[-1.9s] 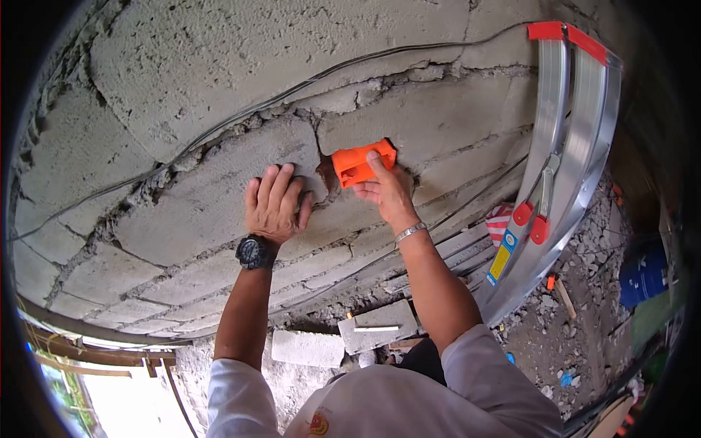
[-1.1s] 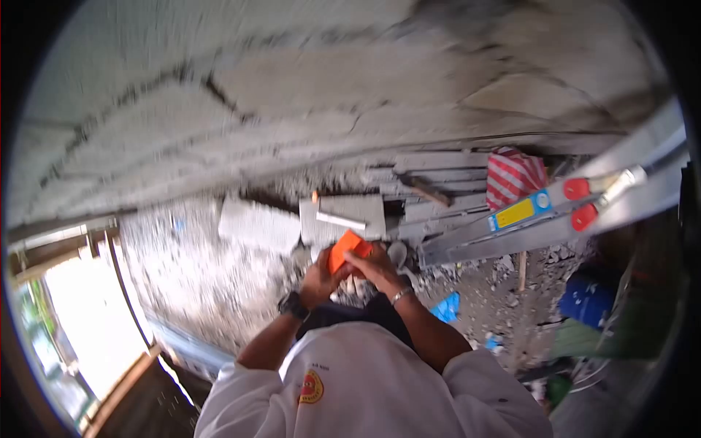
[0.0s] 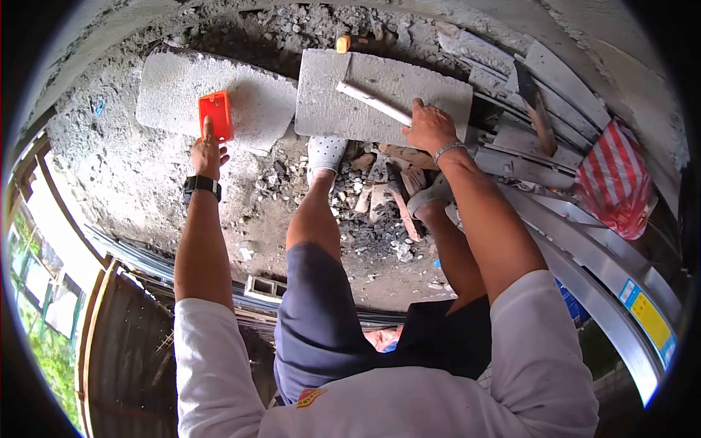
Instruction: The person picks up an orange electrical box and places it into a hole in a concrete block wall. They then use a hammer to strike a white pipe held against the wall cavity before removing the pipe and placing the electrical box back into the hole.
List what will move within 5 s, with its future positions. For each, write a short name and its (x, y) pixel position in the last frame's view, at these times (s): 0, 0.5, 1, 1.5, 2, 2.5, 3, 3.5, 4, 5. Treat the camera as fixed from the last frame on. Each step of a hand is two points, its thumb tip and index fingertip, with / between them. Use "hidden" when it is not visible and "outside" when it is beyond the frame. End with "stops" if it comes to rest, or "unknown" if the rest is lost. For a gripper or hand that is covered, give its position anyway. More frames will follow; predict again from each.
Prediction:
orange electrical box: (216, 115) (239, 113) stops
white pipe with nail: (376, 104) (385, 99) (420, 114) (449, 126) (468, 129) (481, 371) hidden hidden hidden hidden
claw hammer with orange-tipped grip: (350, 43) (350, 43) (369, 42) (384, 37) (451, 98) (469, 407) hidden hidden hidden hidden
left hand: (208, 116)/(221, 134) (247, 89)/(204, 90) (370, 47)/(353, 48) (390, 49)/(378, 58) (435, 115)/(442, 125) (468, 428)/(470, 403) unknown
right hand: (407, 128)/(418, 110) (411, 139)/(419, 135) (420, 160)/(417, 164) (446, 180)/(444, 182) (478, 199)/(467, 195) (482, 406)/(461, 387) unknown

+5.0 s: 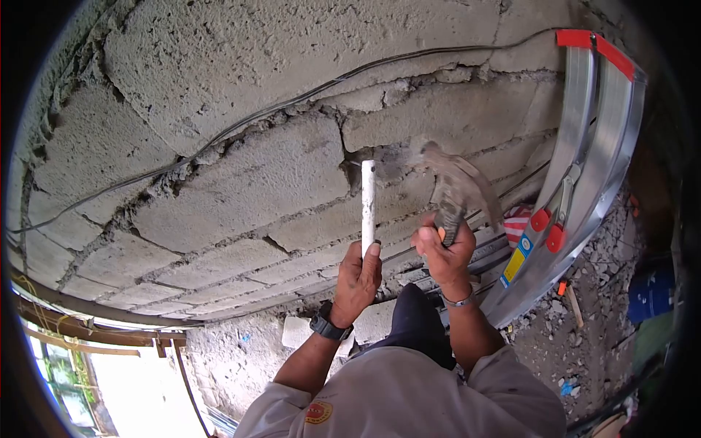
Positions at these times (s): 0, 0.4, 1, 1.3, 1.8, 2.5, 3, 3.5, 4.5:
white pipe with nail: (368, 215) (372, 212) (371, 208) (371, 206) (368, 207) (366, 206) (360, 221) (362, 228) (355, 220)
claw hammer with orange-tipped grip: (451, 199) (507, 204) (434, 194) (586, 242) (472, 218) (600, 285) (476, 221) (464, 241) (387, 221)
left hand: (376, 246)/(379, 252) (381, 244)/(383, 254) (383, 239)/(390, 247) (385, 236)/(392, 246) (377, 236)/(387, 246) (376, 235)/(385, 243) (358, 251)/(350, 254) (365, 258)/(359, 270) (361, 256)/(360, 269)
right hand: (416, 227)/(423, 226) (452, 230)/(453, 234) (419, 225)/(429, 223) (503, 233)/(499, 235) (424, 227)/(433, 231) (490, 235)/(486, 233) (454, 248)/(462, 254) (441, 268)/(449, 264) (374, 241)/(380, 235)

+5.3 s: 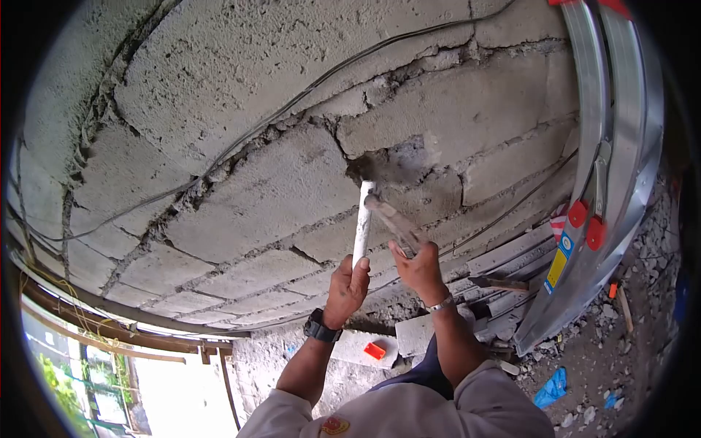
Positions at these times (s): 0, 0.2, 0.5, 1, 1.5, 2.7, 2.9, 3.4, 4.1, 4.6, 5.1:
white pipe with nail: (363, 228) (362, 227) (365, 225) (363, 225) (427, 259) (366, 210) (363, 211) (361, 212) (397, 249) (382, 226) (370, 236)
claw hammer with orange-tipped grip: (400, 227) (467, 285) (404, 236) (500, 301) (472, 216) (428, 205) (417, 189) (564, 251) (485, 250) (471, 242) (464, 246)
left hand: (366, 261)/(365, 274) (366, 261)/(366, 274) (367, 265)/(367, 280) (370, 258)/(371, 274) (415, 292)/(406, 297) (374, 245)/(389, 265) (368, 244)/(387, 264) (367, 246)/(383, 263) (393, 277)/(381, 278) (384, 258)/(385, 269) (361, 265)/(346, 267)
right hand: (398, 253)/(405, 251) (413, 269)/(422, 267) (402, 263)/(412, 261) (432, 282)/(437, 272) (451, 238)/(459, 247) (400, 218)/(415, 223) (398, 223)/(415, 213) (404, 238)/(420, 240) (468, 271)/(474, 279) (453, 268)/(462, 274) (447, 277)/(453, 271)

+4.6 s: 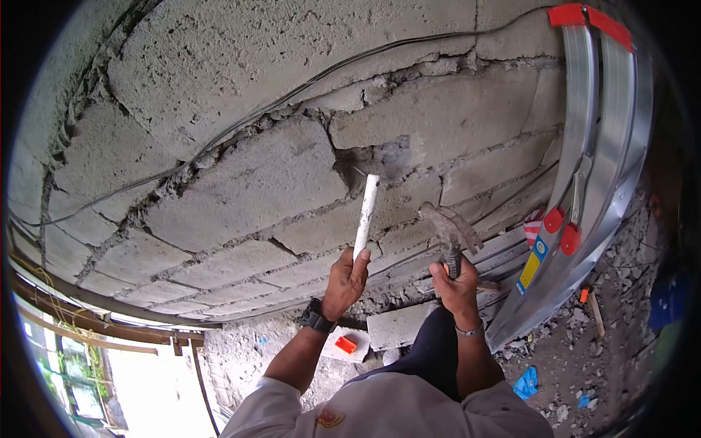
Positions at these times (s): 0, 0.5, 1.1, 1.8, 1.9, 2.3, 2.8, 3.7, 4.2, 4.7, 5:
white pipe with nail: (365, 221) (352, 230) (340, 231) (364, 217) (361, 213) (355, 207) (351, 205) (357, 233) (360, 219) (373, 214) (374, 210)
claw hammer with orange-tipped grip: (451, 241) (445, 245) (412, 267) (432, 200) (471, 199) (460, 177) (544, 225) (466, 224) (467, 228) (473, 227) (469, 222)
left hand: (366, 253)/(366, 264) (342, 259)/(327, 260) (332, 257)/(314, 263) (368, 252)/(370, 270) (367, 246)/(373, 267) (358, 237)/(375, 258) (357, 233)/(372, 253) (346, 257)/(332, 255) (358, 249)/(354, 261) (368, 245)/(366, 258) (370, 240)/(364, 252)
right hand: (432, 265)/(441, 271) (428, 273)/(433, 268) (392, 270)/(404, 269) (408, 223)/(416, 229) (423, 212)/(428, 218) (402, 206)/(419, 206) (423, 204)/(427, 197) (447, 246)/(453, 255) (442, 248)/(448, 256) (435, 242)/(438, 247) (434, 239)/(438, 241)

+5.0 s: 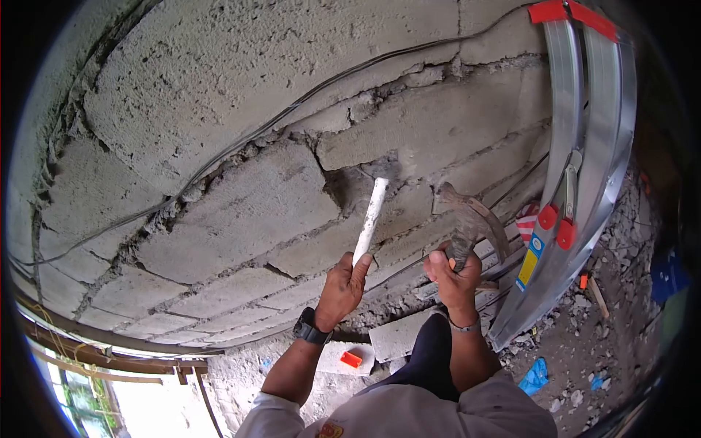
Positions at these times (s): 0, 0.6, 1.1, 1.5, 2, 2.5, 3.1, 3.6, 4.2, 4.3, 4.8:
white pipe with nail: (368, 228) (384, 219) (378, 241) (356, 249) (345, 250) (338, 249) (338, 248) (333, 248) (334, 239) (341, 238) (370, 247)
claw hammer with orange-tipped grip: (467, 232) (504, 230) (489, 220) (448, 241) (452, 281) (432, 298) (379, 257) (425, 309) (393, 242) (420, 243) (428, 255)
left hand: (367, 259)/(362, 271) (392, 255)/(384, 268) (379, 274)/(368, 288) (359, 281)/(350, 290) (345, 279)/(333, 286) (336, 278)/(323, 287) (334, 271)/(320, 279) (329, 275)/(319, 286) (332, 271)/(330, 291) (343, 270)/(347, 295) (362, 277)/(355, 285)
right hand: (433, 252)/(436, 254) (476, 226)/(467, 236) (470, 232)/(467, 244) (421, 271)/(426, 267) (414, 280)/(419, 271) (391, 289)/(395, 284) (365, 264)/(372, 266) (380, 282)/(385, 283) (381, 261)/(390, 254) (394, 263)/(402, 261) (409, 281)/(416, 281)

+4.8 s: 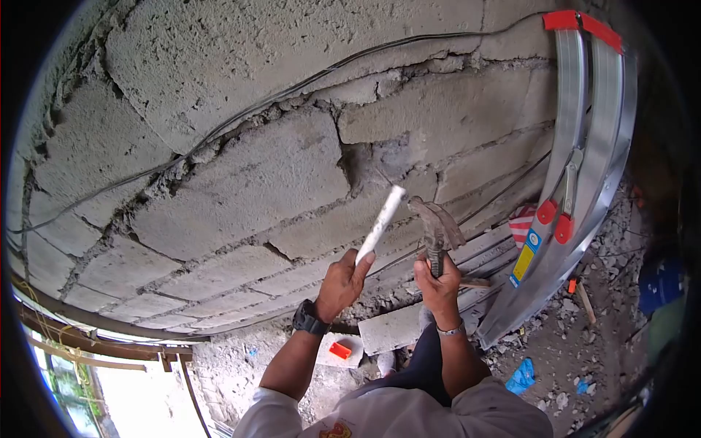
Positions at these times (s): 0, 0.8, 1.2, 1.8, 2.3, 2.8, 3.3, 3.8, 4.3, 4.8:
white pipe with nail: (378, 228) (380, 219) (367, 212) (358, 208) (355, 208) (354, 204) (353, 180) (354, 204) (354, 208) (334, 247)
claw hammer with orange-tipped grip: (436, 238) (436, 211) (461, 230) (392, 202) (407, 233) (402, 230) (374, 236) (362, 309) (391, 194) (495, 327)
left hand: (369, 257)/(359, 266) (375, 248)/(370, 262) (366, 240)/(368, 260) (356, 234)/(366, 260) (350, 236)/(369, 261) (350, 231)/(369, 255) (352, 231)/(368, 252) (354, 230)/(367, 250) (352, 229)/(369, 251) (333, 286)/(328, 275)
right hand: (417, 262)/(422, 264) (415, 232)/(427, 236) (424, 241)/(431, 238) (401, 223)/(413, 221) (410, 259)/(422, 252) (404, 254)/(417, 244) (390, 255)/(396, 239) (375, 264)/(381, 257) (412, 213)/(419, 203) (485, 344)/(495, 345)

